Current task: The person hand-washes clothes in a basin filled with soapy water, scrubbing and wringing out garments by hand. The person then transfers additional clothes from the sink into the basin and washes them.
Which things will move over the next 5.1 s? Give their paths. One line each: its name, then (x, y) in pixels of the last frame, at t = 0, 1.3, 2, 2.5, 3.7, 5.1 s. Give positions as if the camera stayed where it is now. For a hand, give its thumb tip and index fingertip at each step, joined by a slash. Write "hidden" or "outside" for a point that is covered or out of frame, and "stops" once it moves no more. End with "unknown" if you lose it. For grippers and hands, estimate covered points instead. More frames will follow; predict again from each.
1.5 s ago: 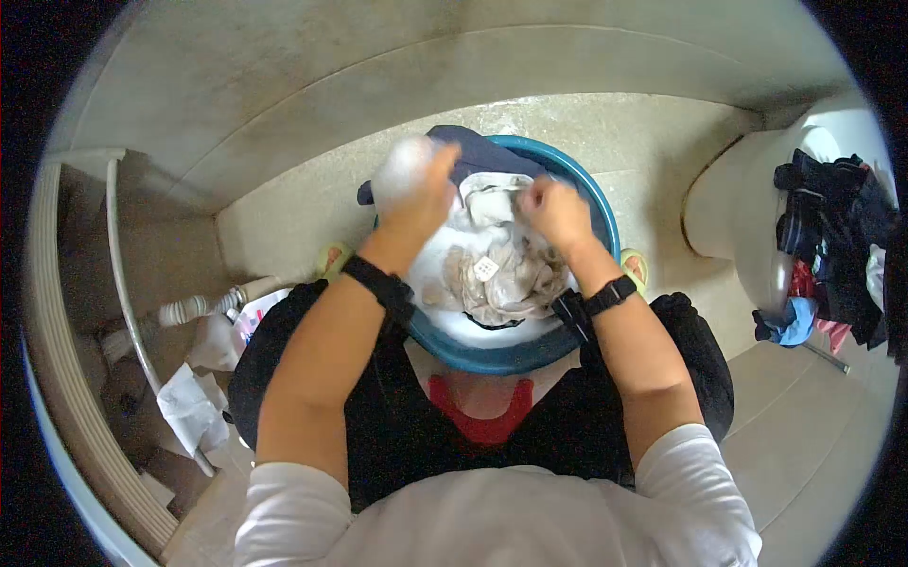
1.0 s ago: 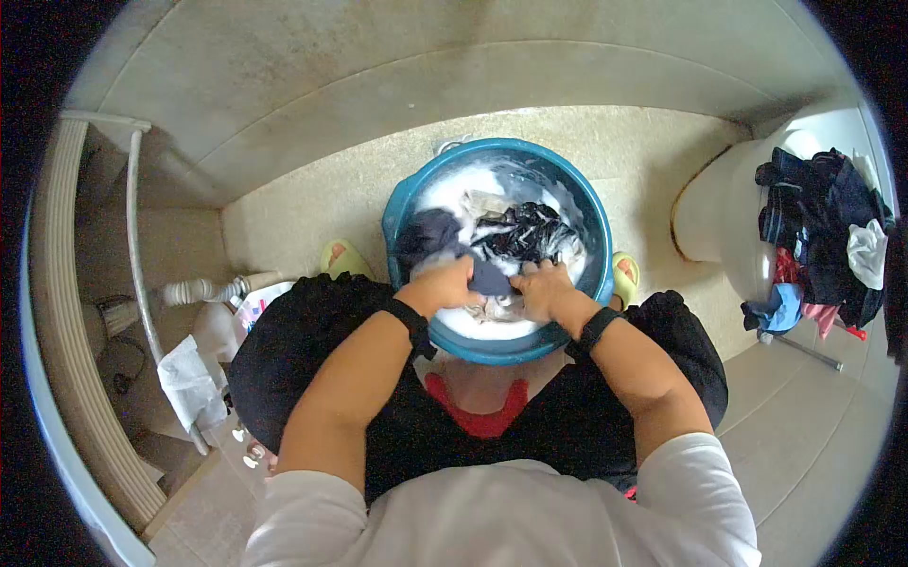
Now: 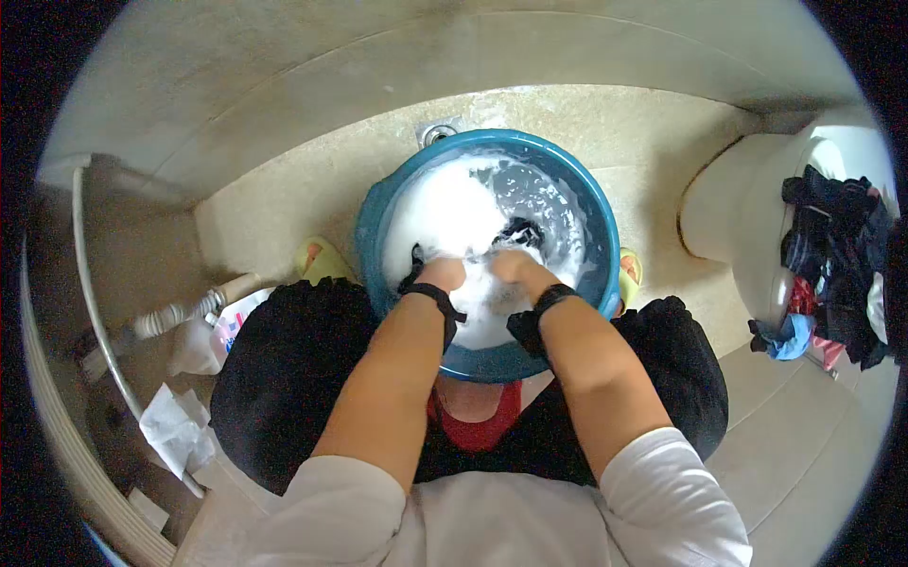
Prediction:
dark navy-black garment: (497, 245) (493, 257) (500, 265) (512, 254) (484, 277) (518, 247)
left hand: (458, 269)/(453, 268) (450, 248)/(451, 241) (452, 264)/(442, 228) (484, 261)/(471, 231) (455, 239)/(466, 226) (480, 314)/(465, 254)
right hand: (491, 262)/(496, 263) (512, 239)/(519, 226) (552, 288)/(581, 236) (537, 260)/(554, 221) (583, 264)/(592, 217) (515, 331)/(522, 278)

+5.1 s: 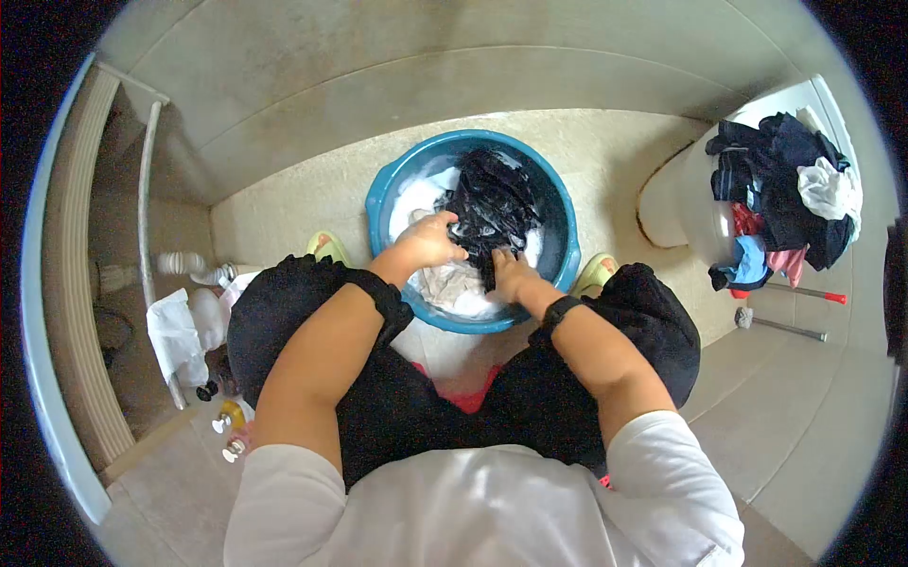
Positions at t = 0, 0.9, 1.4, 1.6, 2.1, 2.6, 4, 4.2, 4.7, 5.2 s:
dark navy-black garment: (491, 210) (480, 235) (503, 220) (469, 255) (471, 253) (467, 210) (456, 204) (455, 189) (477, 232) (466, 212)
left hand: (462, 254)/(450, 213) (469, 273)/(489, 256) (482, 237)/(525, 162) (460, 245)/(468, 214) (413, 296)/(404, 246) (430, 216)/(417, 188) (430, 188)/(432, 199) (412, 177)/(440, 184) (453, 205)/(456, 209) (433, 246)/(434, 226)
right hand: (494, 287)/(498, 246) (514, 237)/(504, 204) (512, 237)/(514, 197) (504, 276)/(509, 239) (542, 240)/(551, 225) (526, 201)/(533, 178) (489, 194)/(486, 173) (440, 220)/(432, 187) (500, 198)/(518, 190) (467, 274)/(454, 235)

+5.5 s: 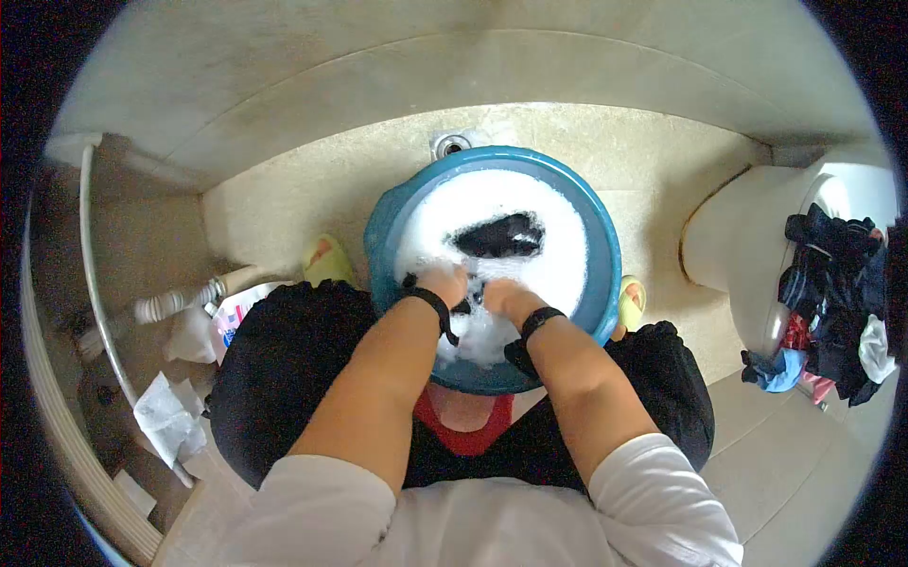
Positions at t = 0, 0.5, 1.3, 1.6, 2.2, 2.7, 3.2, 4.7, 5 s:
dark navy-black garment: (494, 248) (504, 295) (494, 355) (469, 343) (456, 349) (518, 357) (456, 360) (531, 313) (472, 343)
left hand: (463, 265)/(453, 270) (461, 247)/(463, 223) (442, 251)/(526, 280) (501, 257)/(528, 265) (482, 260)/(507, 265) (442, 260)/(534, 269) (510, 307)/(534, 325) (478, 248)/(503, 249) (477, 297)/(518, 303)
right hand: (485, 290)/(481, 277) (558, 284)/(566, 260) (487, 389)/(475, 363) (503, 290)/(515, 288) (451, 360)/(466, 345) (526, 322)/(543, 266) (488, 402)/(499, 406) (576, 328)/(593, 252) (439, 386)/(446, 340)

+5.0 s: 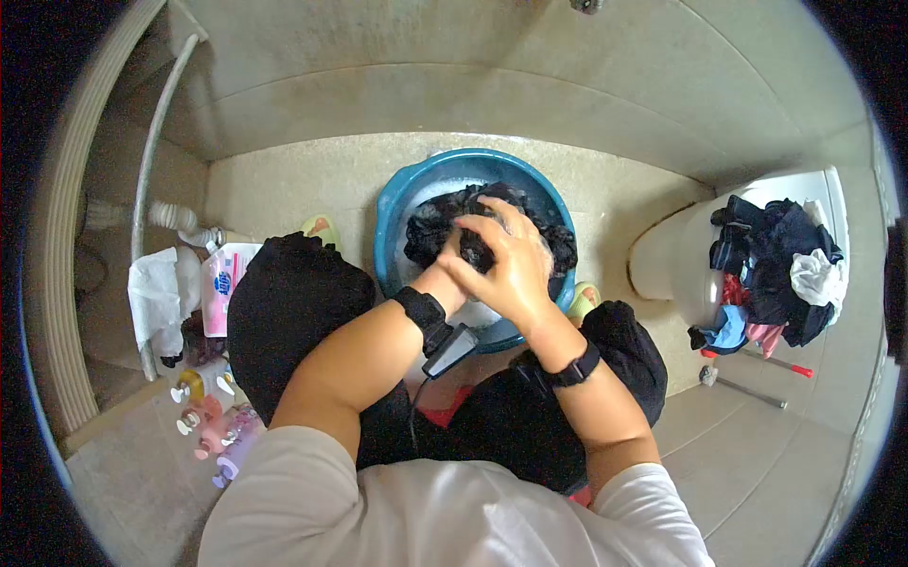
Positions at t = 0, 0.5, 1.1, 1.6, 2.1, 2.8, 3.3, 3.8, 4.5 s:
dark navy-black garment: (480, 230) (488, 243) (536, 232) (516, 243) (493, 245) (539, 247) (525, 230) (522, 270) (517, 281)
left hand: (484, 205)/(511, 209) (517, 244)/(520, 243) (502, 224)/(539, 240) (496, 198)/(512, 205) (512, 231)/(521, 236) (517, 285)/(535, 251) (496, 179)/(524, 209) (536, 222)/(534, 235) (521, 226)/(526, 238)
right hand: (454, 256)/(466, 217) (540, 203)/(519, 217) (562, 239)/(567, 195) (554, 245)/(562, 187) (516, 219)/(516, 228) (572, 209)/(561, 203) (471, 238)/(482, 222) (547, 193)/(532, 197) (537, 208)/(530, 208)

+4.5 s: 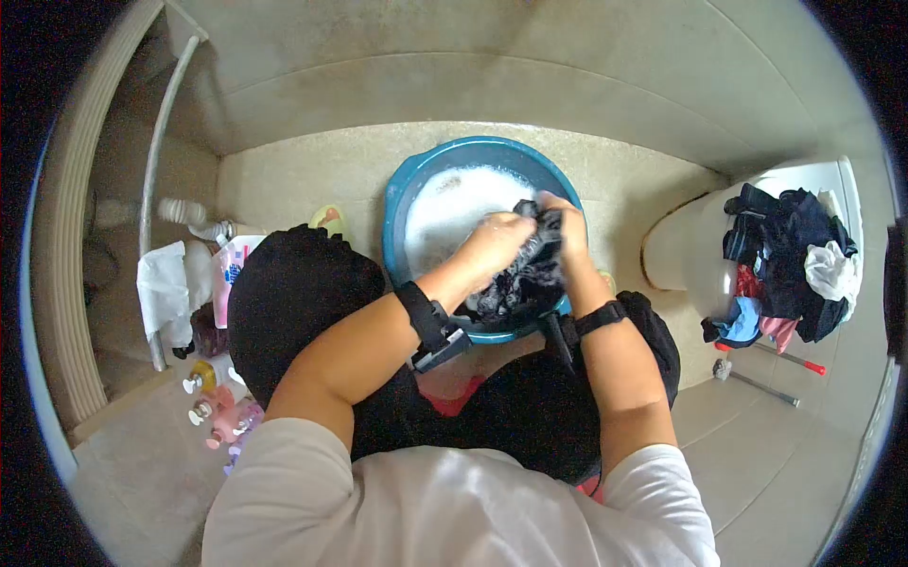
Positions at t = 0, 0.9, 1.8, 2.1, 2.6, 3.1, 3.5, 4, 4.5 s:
dark navy-black garment: (525, 269) (491, 280) (494, 227) (518, 225) (526, 262) (549, 235) (522, 198) (500, 241) (491, 241)
left hand: (528, 213)/(533, 225) (519, 234)/(527, 244) (467, 146)/(502, 166) (504, 167)/(520, 181) (539, 236)/(521, 209) (523, 260)/(527, 182) (458, 130)/(482, 127) (504, 189)/(517, 196) (488, 152)/(517, 186)
right hand: (545, 195)/(538, 195) (529, 259)/(528, 215) (532, 243)/(511, 196) (487, 214)/(504, 212) (571, 221)/(580, 180) (582, 233)/(596, 182) (582, 213)/(595, 149) (509, 193)/(518, 191) (517, 241)/(506, 189)

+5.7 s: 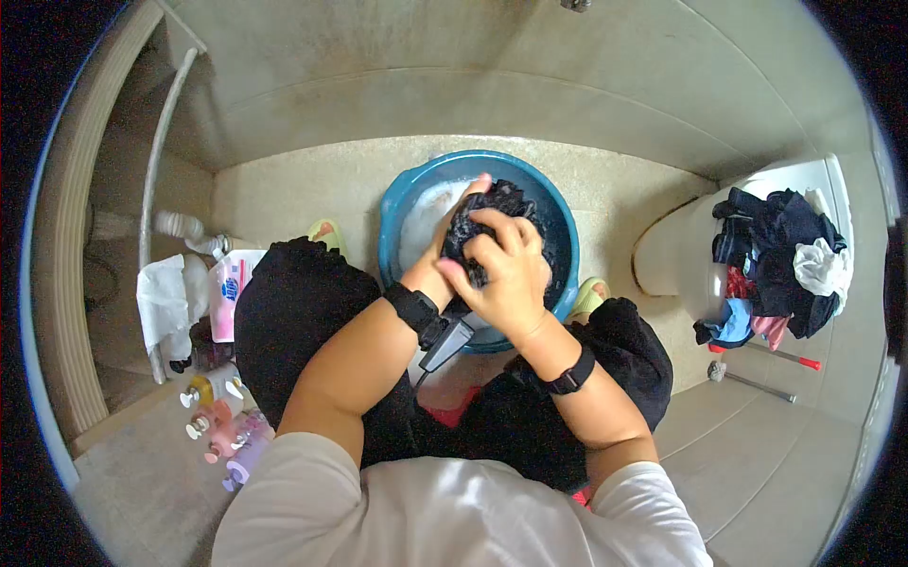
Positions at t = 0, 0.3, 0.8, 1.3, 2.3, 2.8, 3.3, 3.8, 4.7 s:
dark navy-black garment: (490, 234) (509, 276) (508, 283) (546, 243) (501, 270) (538, 250) (528, 238) (491, 253) (509, 260)
left hand: (485, 177)/(513, 201) (515, 212)/(521, 221) (549, 256)/(539, 194) (498, 212)/(499, 168) (530, 230)/(510, 211) (498, 256)/(502, 188) (482, 181)/(488, 161) (488, 187)/(498, 199) (505, 204)/(505, 211)
right hand: (452, 261)/(480, 250) (531, 206)/(536, 216) (515, 283)/(531, 222) (590, 229)/(601, 202) (517, 261)/(539, 186) (591, 249)/(588, 209) (589, 222)/(592, 167) (484, 228)/(504, 220) (505, 263)/(527, 220)

